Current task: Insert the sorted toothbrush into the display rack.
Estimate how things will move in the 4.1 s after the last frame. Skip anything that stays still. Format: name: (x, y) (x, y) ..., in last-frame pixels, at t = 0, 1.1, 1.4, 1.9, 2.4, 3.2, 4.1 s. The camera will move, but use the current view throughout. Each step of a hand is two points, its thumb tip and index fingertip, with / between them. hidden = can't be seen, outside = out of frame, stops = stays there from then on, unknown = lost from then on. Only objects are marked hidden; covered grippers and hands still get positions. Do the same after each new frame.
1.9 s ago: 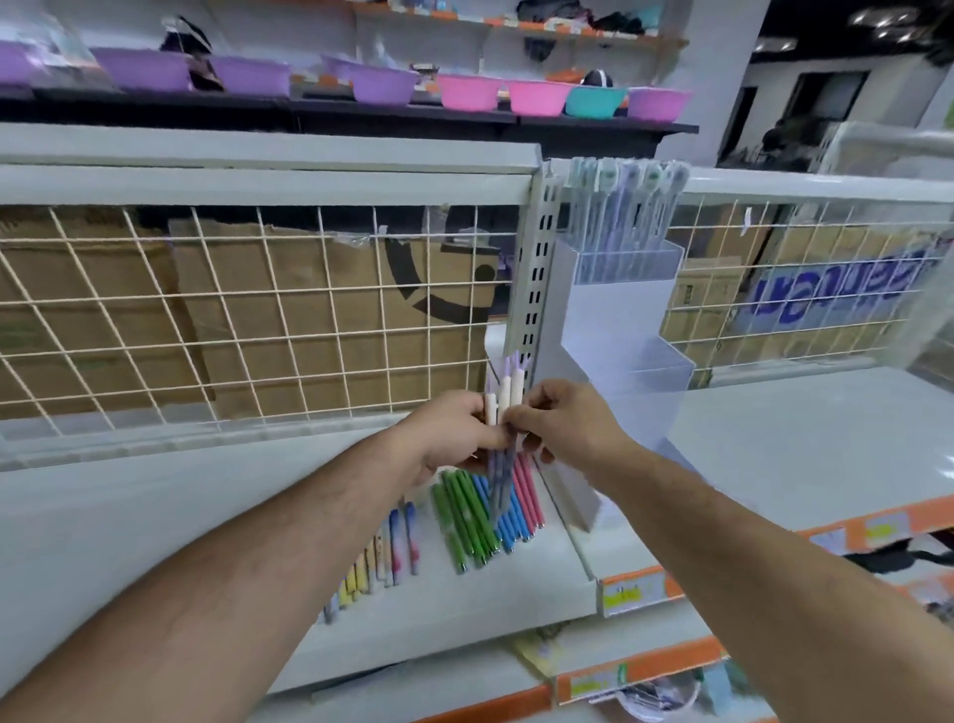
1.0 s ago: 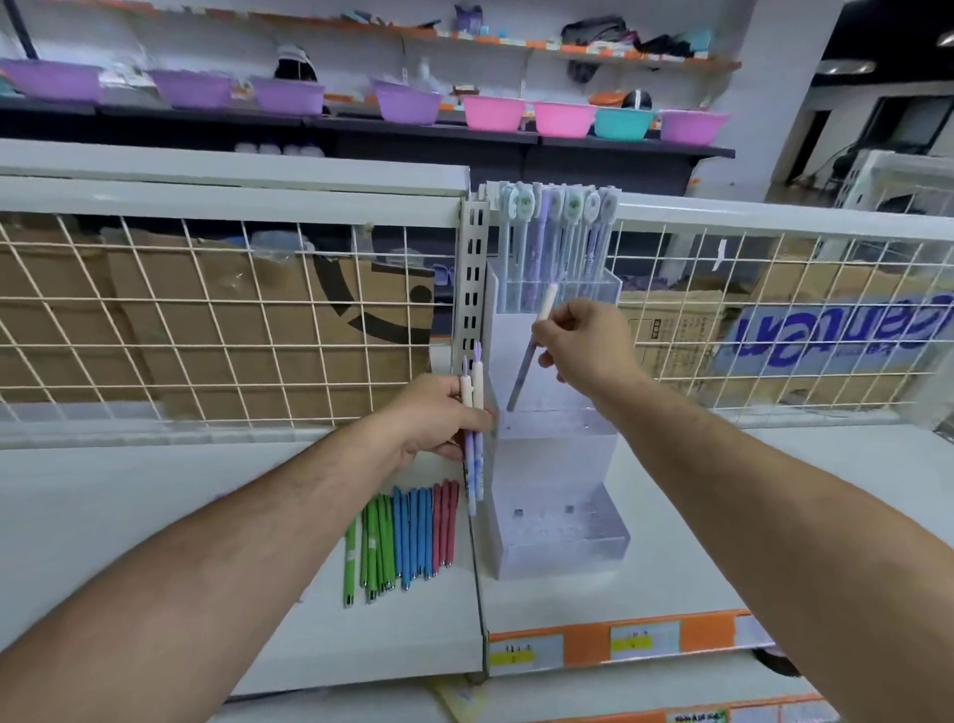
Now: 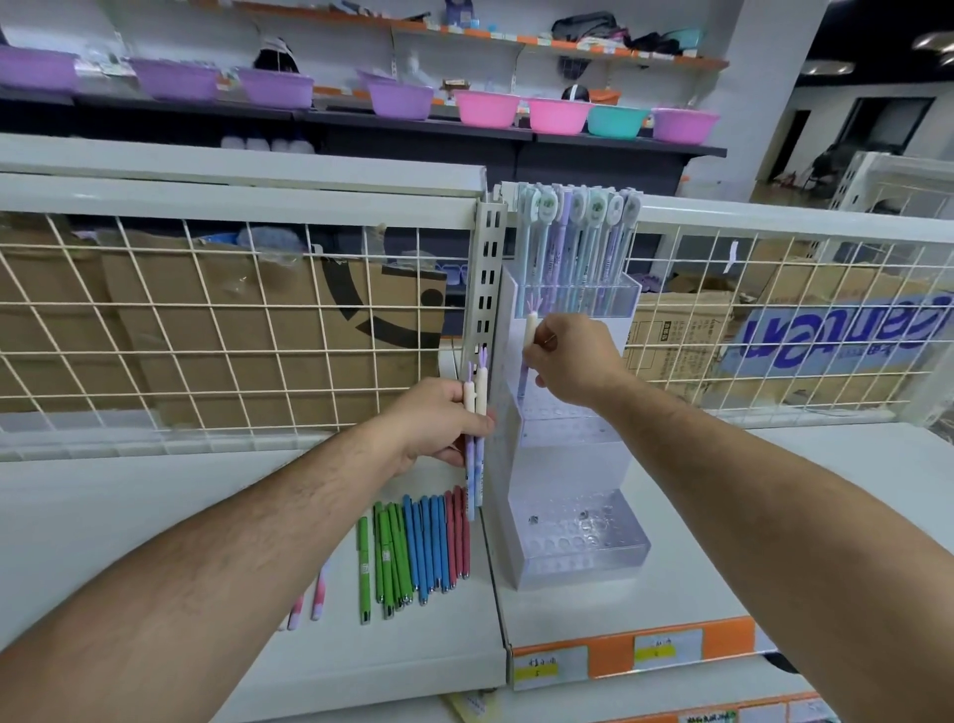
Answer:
cream and purple toothbrush: (481, 426) (555, 353) (541, 346) (532, 366) stops
cream and purple toothbrush: (470, 443) (475, 435) (471, 427) (470, 427) (473, 424) (554, 349) (538, 376)
left hand: (489, 427)/(490, 415) (503, 377)/(510, 410) (486, 379)/(494, 401) (482, 398)/(487, 405) (476, 416)/(488, 410) (480, 410)/(490, 398) (475, 423)/(483, 410)
right hand: (537, 344)/(534, 357) (563, 314)/(572, 329) (547, 306)/(556, 318) (538, 338)/(542, 355) (534, 346)/(553, 364) (550, 347)/(561, 361) (541, 380)/(547, 400)

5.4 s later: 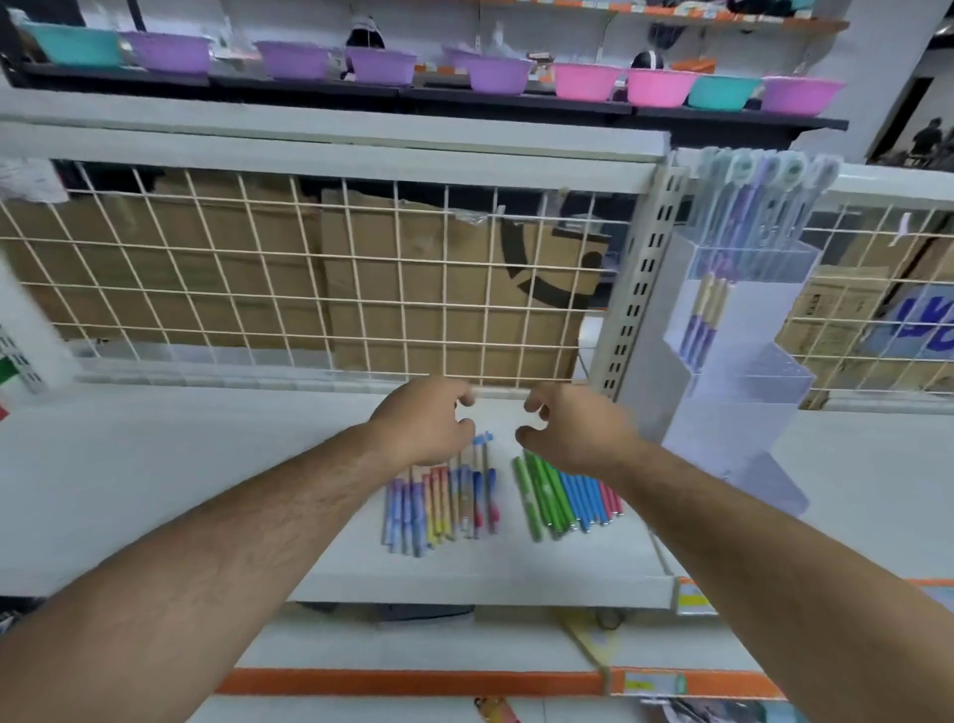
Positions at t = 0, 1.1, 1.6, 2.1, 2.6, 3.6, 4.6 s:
cream and purple toothbrush: (408, 510) (376, 499) (365, 489) (469, 435) (616, 433) (757, 301) (712, 323)
cream and purple toothbrush: (398, 508) (367, 498) (358, 489) (458, 440) (607, 440) (693, 391) (683, 393)
cream and purple toothbrush: (389, 505) (360, 494) (352, 484) (448, 435) (597, 428) (685, 385) (673, 385)
left hand: (470, 418)/(471, 398) (373, 492)/(367, 485) (361, 483)/(361, 487) (468, 446)/(478, 437) (609, 440)/(614, 432) (683, 393)/(692, 387) (676, 394)/(676, 388)
right hand: (516, 426)/(525, 403) (434, 454)/(442, 445) (442, 460)/(446, 457) (467, 423)/(477, 438) (603, 412)/(627, 427) (759, 276)/(757, 293) (711, 312)/(718, 326)

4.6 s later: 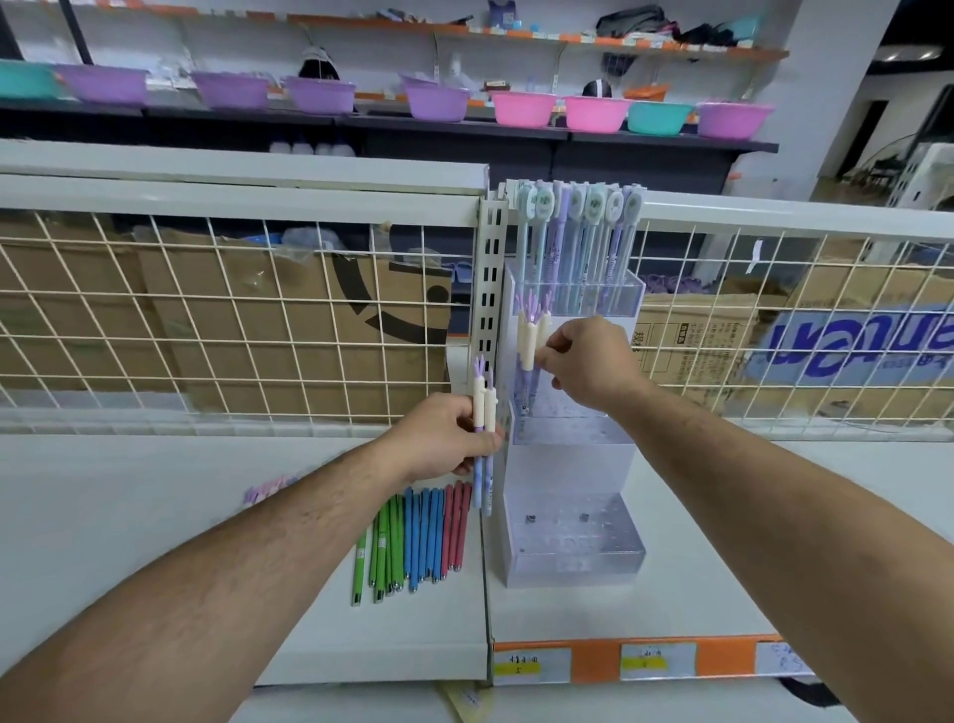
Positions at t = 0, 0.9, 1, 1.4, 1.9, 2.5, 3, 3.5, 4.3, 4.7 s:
cream and purple toothbrush: (490, 440) (568, 374) (566, 356) (555, 350) (544, 364) (539, 363) (539, 363) hidden hidden hidden
cream and purple toothbrush: (479, 431) (497, 436) (495, 434) (482, 434) (483, 436) (512, 439) (562, 387) (558, 354) (546, 376) (539, 373)
left hand: (498, 438)/(499, 432) (517, 424)/(516, 440) (513, 422)/(514, 440) (498, 423)/(499, 438) (501, 426)/(500, 442) (534, 444)/(525, 456) (493, 450)/(505, 460) (483, 448)/(498, 452) (488, 451)/(501, 458) (492, 452)/(501, 460)
right hand: (540, 348)/(548, 363) (581, 343)/(588, 348) (580, 325)/(585, 333) (572, 316)/(574, 326) (552, 352)/(557, 349) (506, 417)/(521, 428) (564, 353)/(583, 365) (562, 323)/(573, 333) (552, 351)/(559, 367) (549, 387)/(563, 391)

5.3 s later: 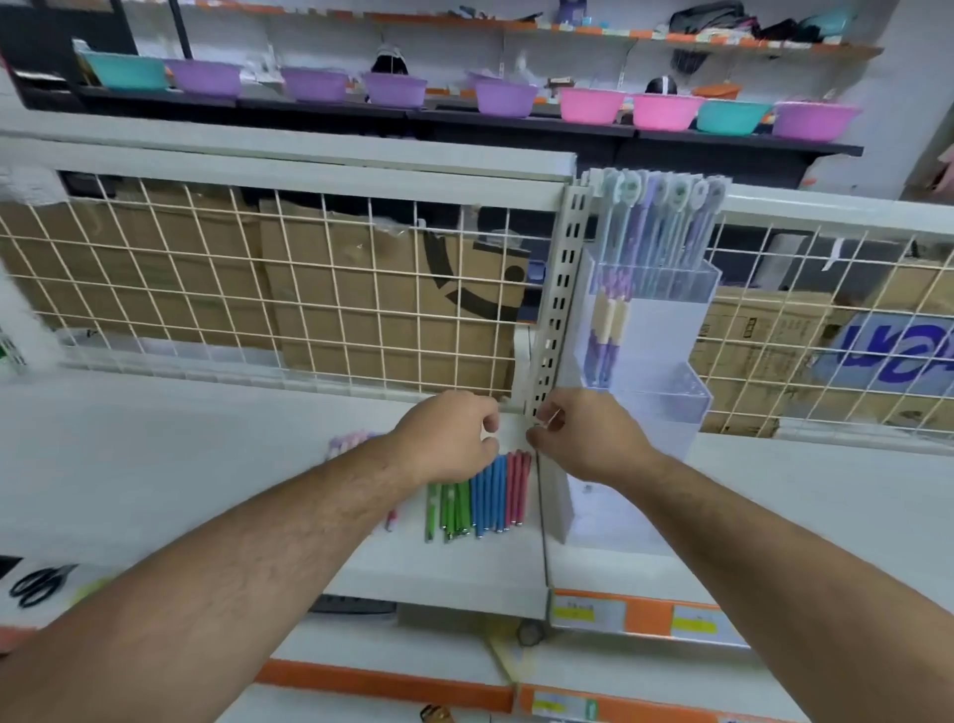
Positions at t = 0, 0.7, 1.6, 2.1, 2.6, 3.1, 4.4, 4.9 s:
cream and purple toothbrush: hidden (320, 493) (315, 494) (278, 491) (342, 449) (466, 443) (651, 312) (630, 328)
cream and purple toothbrush: hidden (313, 493) (307, 494) (273, 489) (334, 447) (449, 439) (591, 415) (591, 415)
left hand: (494, 438)/(493, 429) (324, 471)/(302, 476) (310, 484)/(314, 475) (277, 484)/(287, 480) (342, 459)/(340, 450) (453, 447)/(460, 436) (594, 424)/(604, 412) (595, 424)/(605, 412)
right hand: (527, 428)/(538, 418) (357, 462)/(368, 453) (361, 468)/(358, 470) (360, 473)/(353, 476) (346, 433)/(352, 449) (479, 425)/(478, 438) (661, 295)/(658, 302) (634, 315)/(636, 323)

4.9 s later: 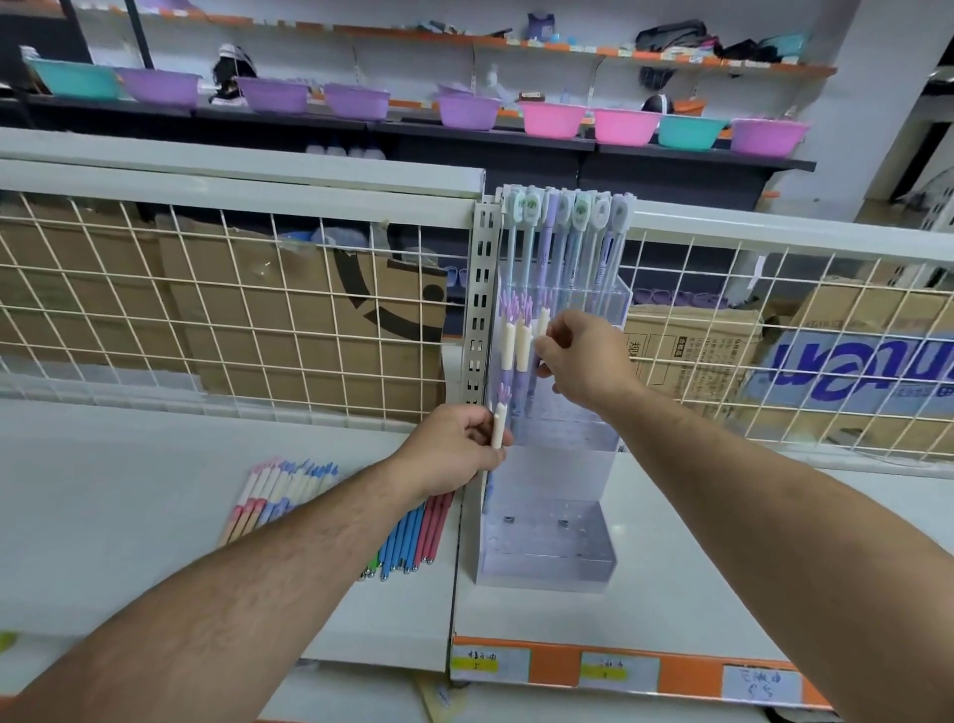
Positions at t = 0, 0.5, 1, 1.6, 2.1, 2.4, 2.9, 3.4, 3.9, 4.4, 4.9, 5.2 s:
cream and purple toothbrush: (496, 446) (499, 446) (528, 452) (554, 341) (541, 363) (539, 366) (536, 368) (536, 368) hidden hidden hidden hidden
left hand: (502, 455)/(512, 442) (502, 458)/(513, 443) (540, 460)/(533, 451) (486, 470)/(492, 463) (482, 468)/(489, 463) (485, 468)/(490, 462) (492, 467)/(497, 458) (483, 488)/(481, 474) (296, 510)/(301, 500) (246, 512)/(209, 534) (243, 512)/(218, 525) (242, 518)/(220, 524)
right hand: (545, 337)/(546, 346) (548, 362)/(556, 360) (534, 422)/(547, 428) (568, 316)/(576, 315) (546, 342)/(553, 343) (548, 342)/(556, 344) (549, 395)/(555, 402) (522, 466)/(523, 442) (340, 504)/(354, 481) (269, 518)/(284, 503) (270, 521)/(271, 520) (267, 518)/(267, 520)

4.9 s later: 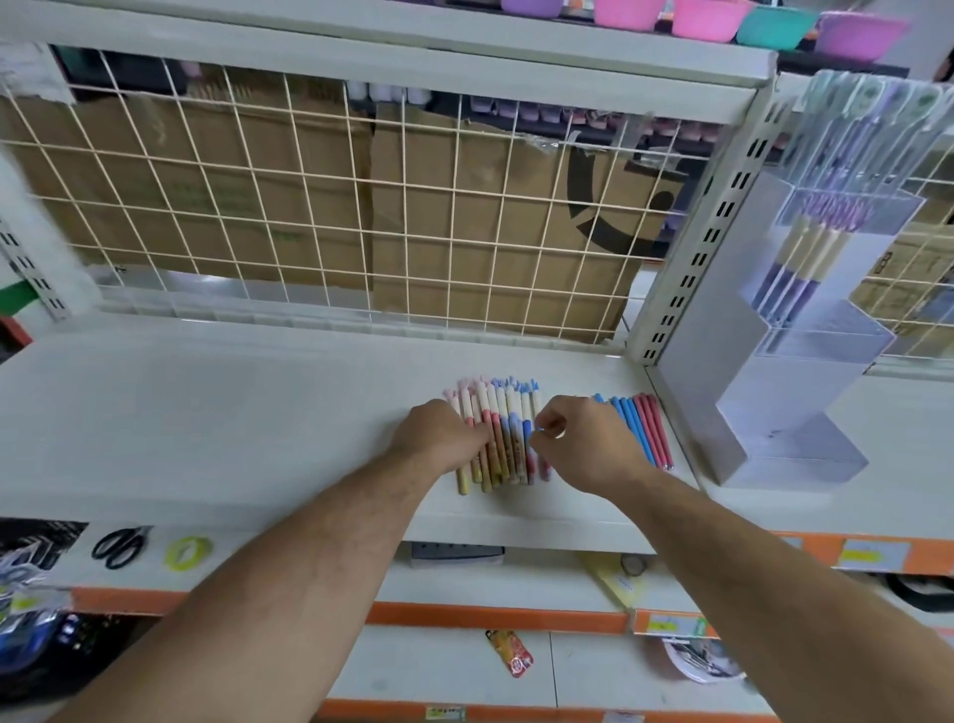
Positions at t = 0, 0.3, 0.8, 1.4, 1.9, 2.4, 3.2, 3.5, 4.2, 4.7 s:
cream, pink and yellow toothbrush: (479, 437) (479, 437) (464, 437) (439, 439) (573, 394) (754, 380) (927, 279) (905, 245) (847, 270) (851, 268)
pair of cream, pink and yellow toothbrushes: (464, 440) (461, 440) (452, 440) (430, 439) (555, 384) (725, 384) (791, 370) (780, 367) (776, 366) (801, 365)
left hand: (486, 426)/(464, 438) (486, 432)/(465, 437) (470, 435)/(453, 432) (437, 430)/(432, 428) (560, 409)/(573, 404) (722, 413)/(739, 412) (800, 390)/(808, 382) (784, 388)/(796, 383) (784, 387)/(794, 380) (813, 385)/(818, 377)
right hand: (540, 433)/(539, 432) (539, 430)/(536, 431) (542, 431)/(539, 429) (538, 426)/(535, 431) (569, 376)/(581, 395) (752, 364)/(764, 383) (903, 263)/(917, 272) (879, 228)/(889, 241) (825, 261)/(823, 282) (838, 331)/(843, 335)

